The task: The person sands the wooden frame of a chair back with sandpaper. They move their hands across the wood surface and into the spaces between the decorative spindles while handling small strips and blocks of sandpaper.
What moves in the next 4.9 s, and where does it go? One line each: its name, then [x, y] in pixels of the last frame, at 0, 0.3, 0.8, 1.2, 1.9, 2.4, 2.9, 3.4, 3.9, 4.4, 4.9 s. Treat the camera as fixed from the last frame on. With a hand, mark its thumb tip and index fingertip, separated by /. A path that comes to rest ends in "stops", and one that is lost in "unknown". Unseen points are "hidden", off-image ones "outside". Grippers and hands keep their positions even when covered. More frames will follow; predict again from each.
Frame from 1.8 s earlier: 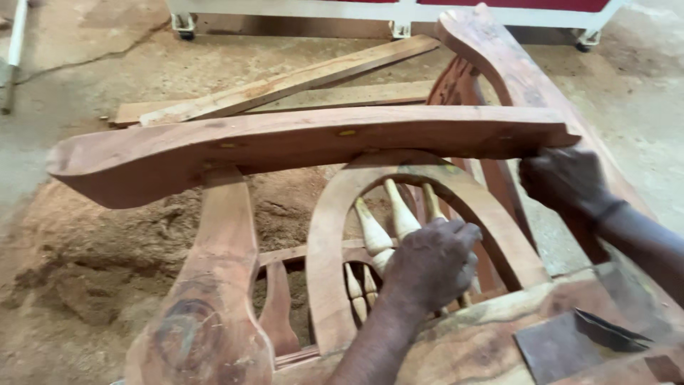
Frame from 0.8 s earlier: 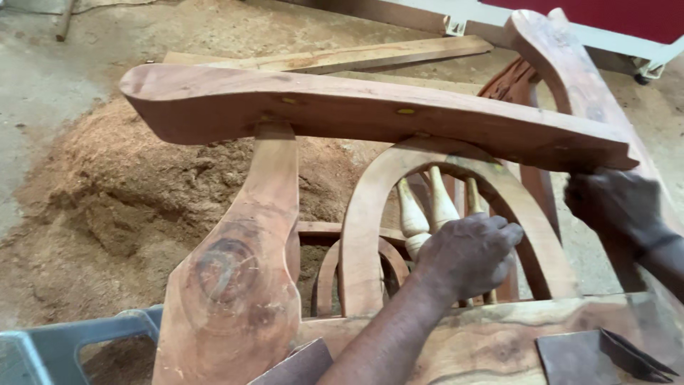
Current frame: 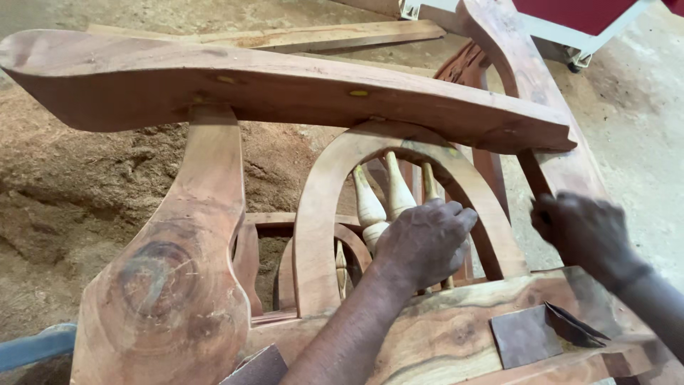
small folded sandpaper strip: hidden hidden hidden hidden [521, 154] [519, 155] [633, 201] [648, 224] [624, 238] [576, 256] hidden
left hand: [454, 234]/[458, 230] [457, 234]/[458, 229] [457, 232]/[457, 227] [452, 235]/[452, 228] [452, 231]/[453, 226] [453, 232]/[453, 226] [455, 232]/[459, 226] [517, 195]/[489, 194] [544, 201]/[509, 222] [566, 241]/[553, 233] [504, 210]/[500, 213]
right hand: [534, 209]/[542, 207] [521, 168]/[530, 171] [522, 168]/[531, 171] [528, 211]/[541, 212] [517, 183]/[525, 188] [514, 179]/[523, 182] [584, 222]/[586, 227] [658, 221]/[649, 243] [644, 247]/[623, 246] [626, 253]/[616, 233] [588, 237]/[580, 236]

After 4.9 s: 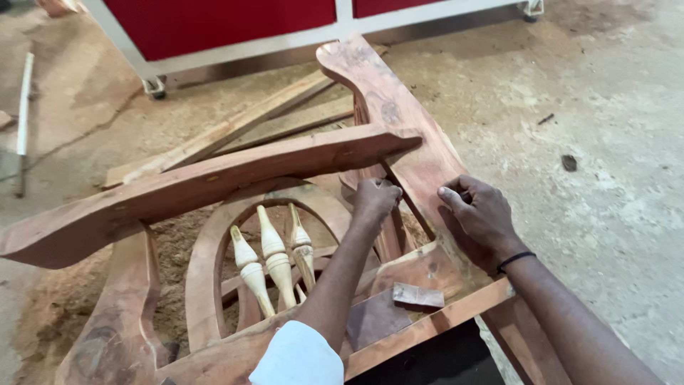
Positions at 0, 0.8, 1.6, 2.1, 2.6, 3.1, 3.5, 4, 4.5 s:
left hand: [398, 191]/[396, 195] [399, 197]/[406, 204] [390, 182]/[392, 188] [396, 193]/[400, 191] [407, 199]/[400, 193] [389, 186]/[395, 188] [394, 189]/[401, 195] [392, 182]/[401, 190] [383, 184]/[392, 183]
right hand: [445, 192]/[449, 192] [416, 195]/[420, 170] [429, 205]/[421, 174] [431, 203]/[419, 174] [433, 201]/[421, 174] [433, 206]/[421, 178] [431, 203]/[422, 171] [432, 205]/[420, 172] [430, 208]/[420, 175]

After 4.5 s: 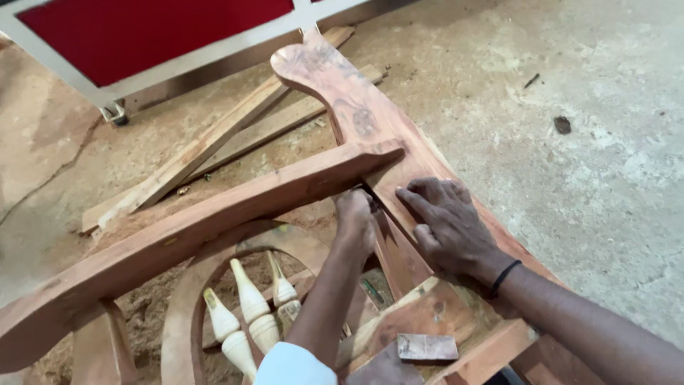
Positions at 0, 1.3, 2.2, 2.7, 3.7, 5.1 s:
left hand: [365, 197]/[375, 194] [364, 207]/[365, 203] [362, 201]/[363, 200] [363, 199]/[364, 196] [360, 198]/[358, 196] [370, 204]/[371, 200]
right hand: [420, 232]/[403, 193] [430, 233]/[416, 191] [432, 232]/[417, 189] [432, 230]/[418, 186] [432, 232]/[418, 189] [428, 229]/[413, 184]

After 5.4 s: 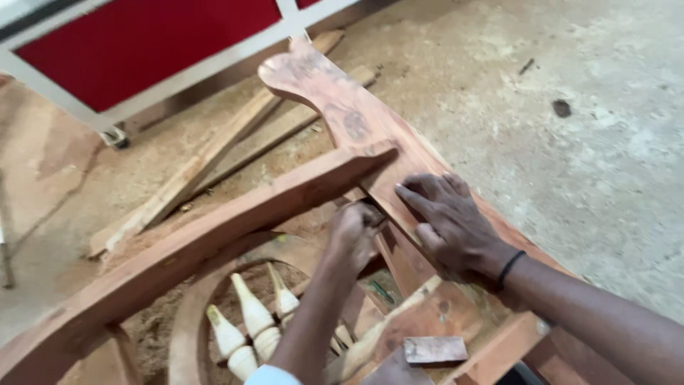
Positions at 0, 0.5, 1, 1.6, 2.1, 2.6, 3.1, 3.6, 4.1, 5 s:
small folded sandpaper strip: [374, 215] [379, 216] [382, 219] [384, 217] [389, 227] [387, 230] [399, 235] [395, 234] [402, 244] [414, 250]
left hand: [369, 205]/[370, 204] [372, 211]/[371, 212] [377, 223]/[373, 224] [387, 224]/[386, 217] [384, 223]/[382, 221] [389, 238]/[387, 233] [395, 225]/[399, 223] [399, 242]/[403, 238] [401, 235]/[411, 230] [410, 240]/[416, 240]

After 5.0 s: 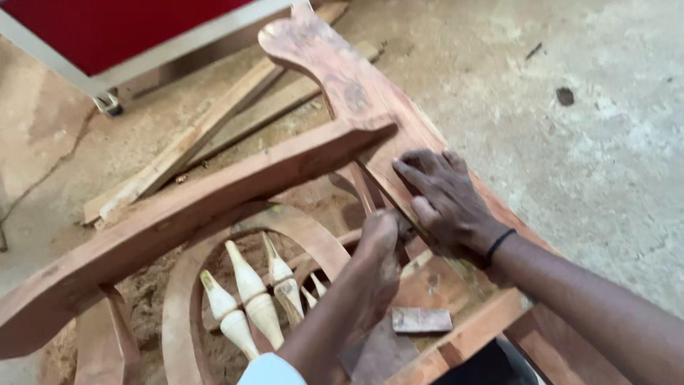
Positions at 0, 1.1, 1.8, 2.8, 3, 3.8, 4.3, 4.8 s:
small folded sandpaper strip: [404, 226] [404, 227] [410, 229] [403, 222] [401, 221] [416, 226] [389, 220] [395, 212]
left hand: [400, 216]/[406, 215] [400, 229]/[412, 228] [407, 201]/[423, 210] [415, 212]/[422, 213] [407, 220]/[417, 222] [407, 220]/[408, 218] [383, 229]/[392, 222] [386, 217]/[386, 204]
right hand: [416, 202]/[398, 160] [413, 194]/[394, 154] [408, 186]/[385, 144] [403, 184]/[377, 140] [405, 182]/[381, 140] [401, 186]/[377, 143] [403, 185]/[381, 141] [407, 182]/[384, 144]

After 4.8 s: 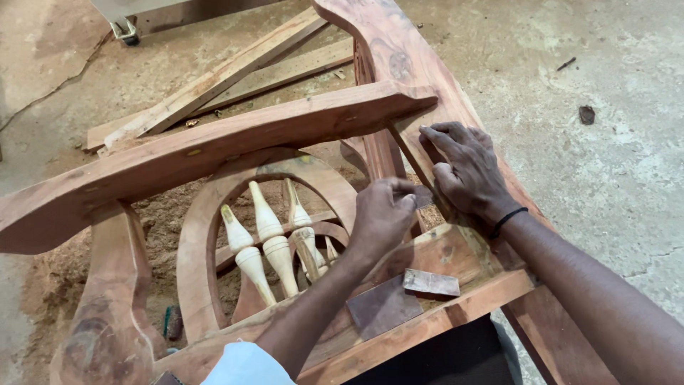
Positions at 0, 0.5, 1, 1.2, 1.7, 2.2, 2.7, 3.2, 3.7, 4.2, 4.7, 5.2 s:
small folded sandpaper strip: [421, 197] [427, 206] [431, 213] [433, 219] [430, 220] [424, 220] [429, 222] [428, 215] [427, 216] [426, 216] hidden hidden
left hand: [412, 200]/[414, 188] [431, 199]/[422, 202] [438, 215]/[443, 213] [447, 211]/[445, 212] [441, 204]/[442, 204] [430, 209]/[439, 207] [431, 208]/[438, 205] [431, 208]/[438, 209] [430, 198]/[427, 195] [437, 201]/[444, 210] [407, 178]/[409, 181] [405, 171]/[406, 168]

